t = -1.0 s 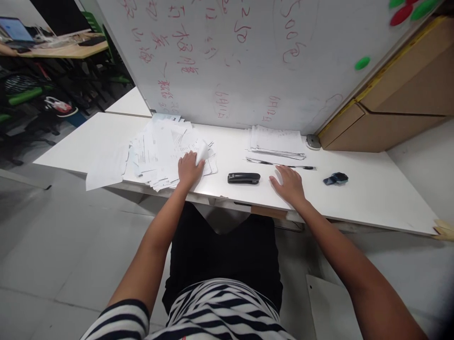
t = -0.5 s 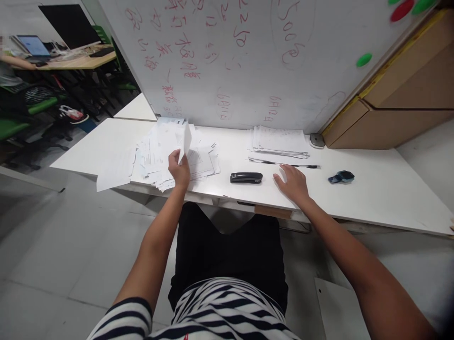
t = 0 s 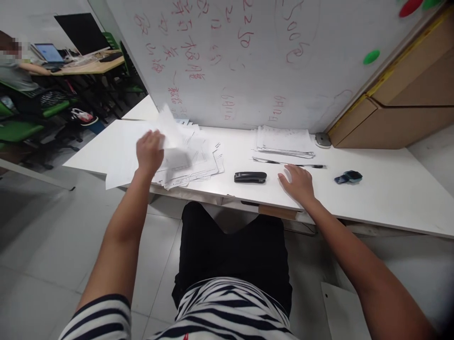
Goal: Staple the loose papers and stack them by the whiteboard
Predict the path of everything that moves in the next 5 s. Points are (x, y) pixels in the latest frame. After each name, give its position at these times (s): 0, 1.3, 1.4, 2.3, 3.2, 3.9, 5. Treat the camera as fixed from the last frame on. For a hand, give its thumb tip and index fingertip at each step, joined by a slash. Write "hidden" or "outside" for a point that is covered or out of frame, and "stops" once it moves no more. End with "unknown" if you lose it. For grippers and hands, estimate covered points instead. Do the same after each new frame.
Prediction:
white sheets with sparse print: (170, 130) (243, 198) (250, 203) (260, 222) (253, 215) (272, 214) (277, 173)
left hand: (162, 147)/(163, 138) (221, 219)/(228, 218) (224, 225)/(232, 225) (224, 235)/(228, 240) (228, 216)/(230, 220) (248, 221)/(247, 221) (258, 172)/(256, 169)
right hand: (281, 175)/(284, 167) (295, 186)/(291, 178) (305, 203)/(289, 197) (288, 206)/(296, 221) (286, 202)/(290, 217) (291, 201)/(277, 203) (289, 178)/(299, 166)

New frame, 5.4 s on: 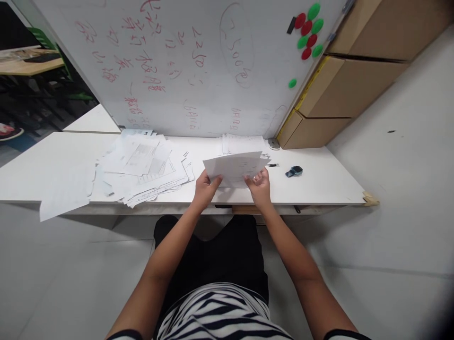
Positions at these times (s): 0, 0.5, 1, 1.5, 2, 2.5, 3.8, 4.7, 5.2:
white sheets with sparse print: (235, 168) (238, 186) (231, 197) (260, 197) (275, 197) (258, 190) (254, 195) (253, 192) (268, 203)
left hand: (222, 175)/(219, 169) (224, 181)/(223, 166) (226, 195)/(226, 194) (235, 208)/(240, 211) (234, 183)/(231, 176) (231, 180)/(226, 177) (234, 169)/(228, 157) (228, 159)/(225, 159) (227, 162)/(223, 161)
right hand: (246, 175)/(257, 160) (248, 172)/(250, 162) (243, 204)/(238, 201) (255, 213)/(255, 206) (268, 210)/(265, 207) (252, 203)/(246, 206) (246, 204)/(243, 216) (247, 203)/(242, 208) (265, 214)/(259, 218)

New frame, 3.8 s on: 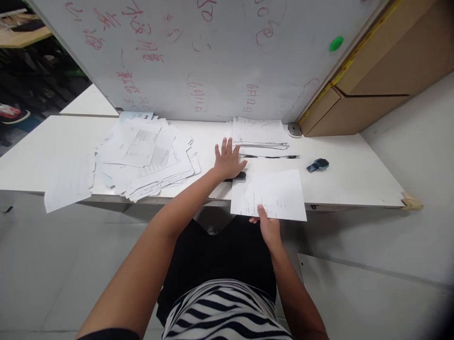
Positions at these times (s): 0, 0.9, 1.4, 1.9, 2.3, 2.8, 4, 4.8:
white sheets with sparse print: (269, 195) (268, 191) (287, 208) (306, 215) (288, 208) (271, 123) (258, 131) (258, 131)
left hand: (246, 162)/(239, 147) (239, 151)/(235, 150) (237, 154)/(232, 151) (237, 154)/(233, 155) stops
right hand: (258, 205)/(253, 217) (261, 205)/(253, 208) (283, 222)/(274, 224) (282, 225)/(266, 234) (274, 221)/(262, 232) (265, 132)/(262, 135) (254, 152)/(257, 160) (266, 146)/(265, 149)

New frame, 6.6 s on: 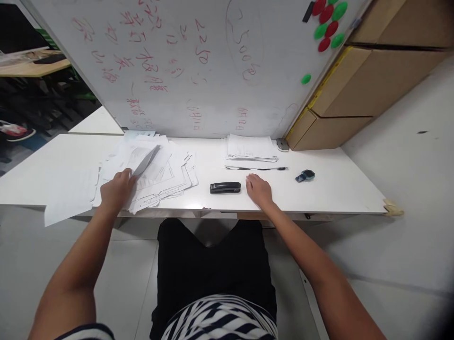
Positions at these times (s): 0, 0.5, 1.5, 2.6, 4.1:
white sheets with printed table: (144, 161) (138, 158) (247, 204) (238, 196) (282, 217)
left hand: (138, 176)/(130, 171) (122, 173)/(116, 174) (228, 222)/(232, 221) (213, 201)/(214, 198) (234, 194)/(232, 184)
right hand: (250, 180)/(246, 178) (250, 180)/(248, 174) (269, 211)/(256, 213) (260, 210)/(258, 200) (289, 231)/(289, 229)

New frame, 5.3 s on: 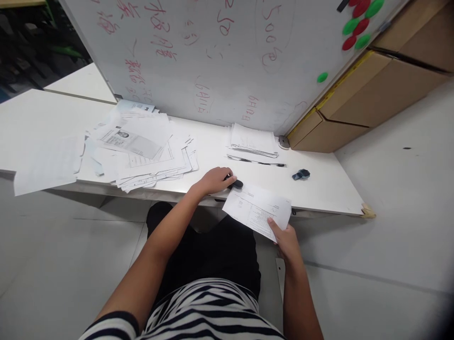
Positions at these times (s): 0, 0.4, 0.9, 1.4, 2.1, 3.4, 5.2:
black stapler: (232, 182) (234, 183) (223, 181) (224, 179) (226, 176) (225, 175) (223, 172)
white sheets with printed table: (258, 209) (259, 211) (258, 213) (257, 208) (281, 207) (279, 139) (253, 141)
left hand: (236, 177)/(233, 181) (240, 172)/(237, 169) (249, 172)/(245, 159) (251, 166)/(248, 162) (223, 183)/(222, 175) (220, 179)/(220, 173) (217, 174)/(214, 163)
right hand: (267, 218)/(267, 220) (277, 216)/(273, 216) (278, 215)/(276, 212) (278, 214)/(274, 211) (305, 218)/(302, 215) (295, 143)/(294, 143) (271, 208)/(267, 194)

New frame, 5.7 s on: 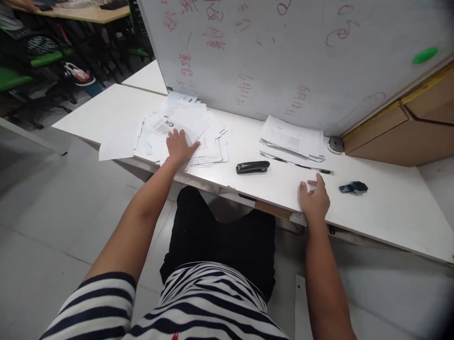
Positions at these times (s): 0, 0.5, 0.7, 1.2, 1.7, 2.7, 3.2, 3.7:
printed sheet with portrait photo: (177, 130) (181, 125) (182, 121) (180, 132) (182, 131) stops
left hand: (199, 142)/(182, 130) (187, 137)/(180, 127) (178, 132)/(164, 117) (198, 149)/(187, 127) (197, 147)/(191, 140) (195, 146)/(191, 139) (196, 150)/(193, 138) (196, 147)/(193, 139)
right hand: (304, 185)/(319, 174) (306, 185)/(314, 177) (305, 186)/(311, 178) (303, 187)/(305, 180) stops

